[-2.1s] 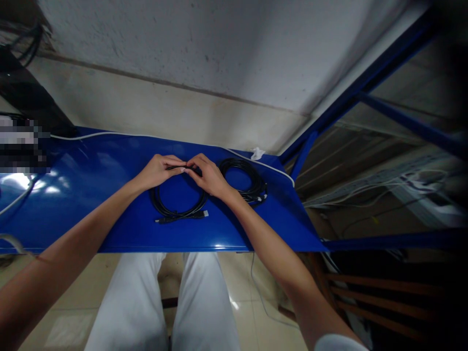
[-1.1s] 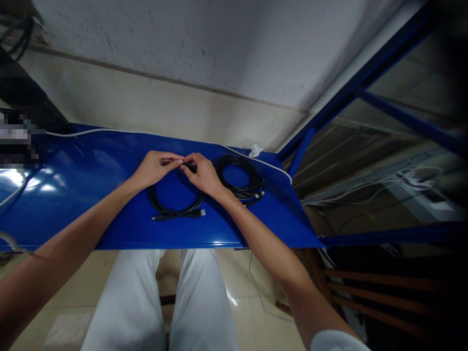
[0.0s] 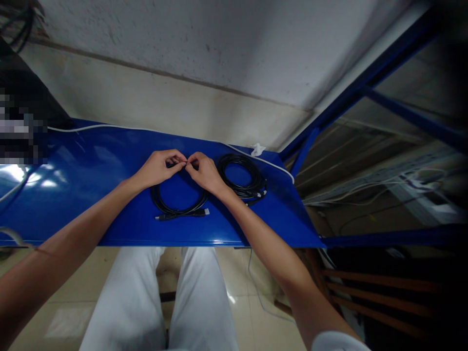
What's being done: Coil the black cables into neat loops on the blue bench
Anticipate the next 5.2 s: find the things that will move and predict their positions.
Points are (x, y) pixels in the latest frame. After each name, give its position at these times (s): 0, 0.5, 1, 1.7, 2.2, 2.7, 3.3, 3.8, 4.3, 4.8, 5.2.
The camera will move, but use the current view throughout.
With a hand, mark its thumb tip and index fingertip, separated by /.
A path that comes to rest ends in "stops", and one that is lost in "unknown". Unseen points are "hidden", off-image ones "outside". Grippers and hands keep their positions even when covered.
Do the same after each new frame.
left hand: (188, 164)/(187, 163) (186, 166)/(186, 164) (186, 164)/(187, 165) (89, 129)/(60, 126) (85, 130)/(77, 130) (90, 130)/(87, 134) (87, 132)/(82, 138) (81, 136)/(77, 143) (79, 137)/(73, 139) (75, 136)/(68, 137) (81, 132)/(75, 137)
right hand: (186, 163)/(187, 165) (185, 163)/(187, 164) (186, 164)/(185, 165) (187, 169)/(185, 167) (183, 169)/(186, 169) (185, 169)/(183, 169) (184, 170)/(184, 171) stops

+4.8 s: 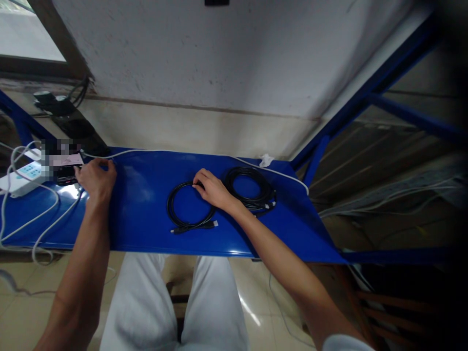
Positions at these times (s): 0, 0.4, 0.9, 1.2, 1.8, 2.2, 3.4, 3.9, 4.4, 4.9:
left hand: (111, 162)/(106, 163) (115, 159)/(111, 162) (114, 160)/(109, 162) (118, 160)/(114, 161) (142, 163)/(142, 164) (144, 164)/(145, 164) (200, 175)/(202, 172) (176, 160)/(181, 153) (170, 167)/(172, 167) (169, 168)/(172, 165)
right hand: (195, 185)/(193, 185) (196, 187)/(193, 188) (196, 187)/(190, 190) (195, 185)/(187, 184) (193, 184)/(195, 184) (200, 170)/(205, 174) (199, 170)/(199, 172) (189, 187)/(192, 184) (182, 227)/(184, 226) (185, 216)/(187, 217)

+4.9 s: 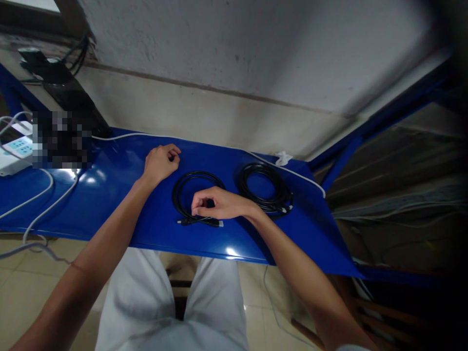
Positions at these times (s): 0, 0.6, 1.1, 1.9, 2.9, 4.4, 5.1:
coiled black cable: (263, 188) (263, 188) (263, 188) (263, 188) (263, 188) (264, 187) (191, 180)
left hand: (177, 158)/(181, 154) (180, 151)/(182, 150) (187, 152)/(189, 152) (207, 169)/(206, 166) (176, 152)/(175, 154) (195, 166)/(198, 160) (185, 141)/(195, 146)
right hand: (195, 214)/(196, 215) (190, 212)/(196, 211) (189, 214)/(193, 214) (208, 166)/(208, 172) (200, 198)/(204, 176) (277, 200)/(269, 193) (208, 198)/(194, 197)

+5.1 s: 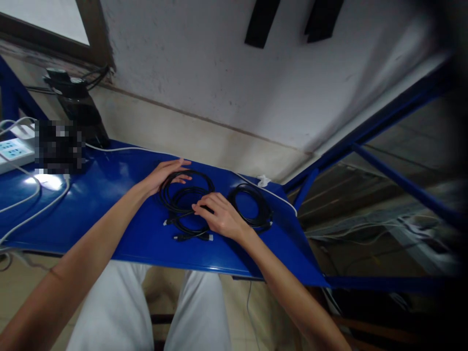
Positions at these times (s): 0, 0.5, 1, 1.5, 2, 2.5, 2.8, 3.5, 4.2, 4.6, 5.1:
coiled black cable: (186, 194) (187, 200) (189, 200) (191, 204) (188, 205) (188, 208) (187, 207) (192, 203) (192, 207) (190, 211) (190, 211)
left hand: (186, 160)/(191, 165) (195, 177)/(191, 175) (196, 177)/(188, 176) (168, 157)/(163, 159) (193, 180)/(190, 175) (193, 190)/(192, 183) (194, 186)/(192, 184) (199, 180)/(196, 179) (203, 187)/(206, 181) (187, 168)/(189, 169) (163, 163)/(163, 163)
right hand: (202, 212)/(190, 210) (196, 223)/(191, 220) (197, 220)/(197, 220) (196, 221)/(199, 220) (198, 217)/(201, 218) (217, 195)/(219, 199) (227, 183)/(226, 189) (216, 188)/(213, 206) (211, 164)/(202, 176) (211, 167)/(204, 172) (251, 230)/(249, 218)

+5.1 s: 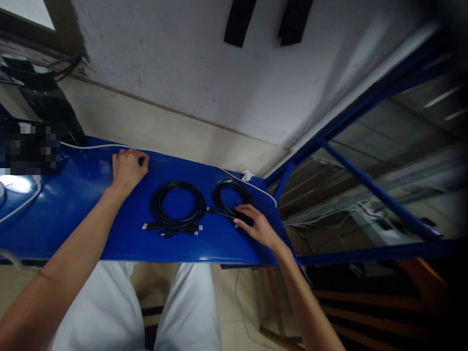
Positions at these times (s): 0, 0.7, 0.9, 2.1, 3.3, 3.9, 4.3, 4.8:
coiled black cable: (232, 200) (232, 203) (232, 201) (223, 152) (197, 193) (200, 193) (192, 179) (176, 192)
left hand: (148, 160)/(148, 160) (157, 161)/(159, 159) (158, 163)/(161, 160) (177, 158)/(189, 160) (186, 179)/(190, 175) (189, 177)/(190, 179) (172, 161)/(171, 162) (169, 161)/(167, 160)
right hand: (235, 221)/(234, 210) (243, 208)/(240, 207) (250, 204)/(248, 202) (229, 181)/(225, 179) (213, 217)/(205, 208) (216, 215)/(210, 210) (197, 198)/(197, 195) (173, 219)/(173, 203)

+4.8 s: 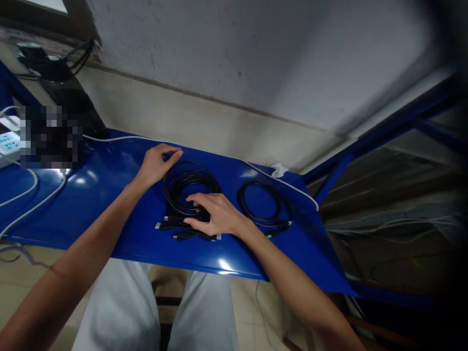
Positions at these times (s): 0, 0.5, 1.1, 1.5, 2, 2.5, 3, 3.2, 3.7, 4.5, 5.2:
coiled black cable: (191, 190) (192, 190) (191, 192) (195, 199) (191, 200) (190, 207) (203, 218) (203, 218) hidden hidden hidden
coiled black cable: (263, 206) (263, 206) (263, 206) (263, 206) (263, 206) (262, 207) (229, 171) (214, 179) (220, 194) (215, 199) (217, 203)
left hand: (184, 154)/(182, 153) (186, 148)/(188, 160) (210, 218)/(205, 207) (209, 218)/(211, 210) (198, 167)/(197, 166) (202, 182)/(208, 174) (207, 185)/(214, 181) (211, 187)/(214, 175) (198, 166)/(200, 159) (197, 167)/(193, 162) (192, 168)/(194, 168)
right hand: (186, 221)/(186, 203) (229, 176)/(218, 174) (222, 175)/(218, 179) (228, 175)/(224, 174) (259, 222)/(264, 223) (255, 208)/(259, 215) (222, 179)/(224, 184) (209, 192)/(212, 195) (206, 206)/(210, 209) (195, 206)/(202, 210) (201, 200)/(204, 207)

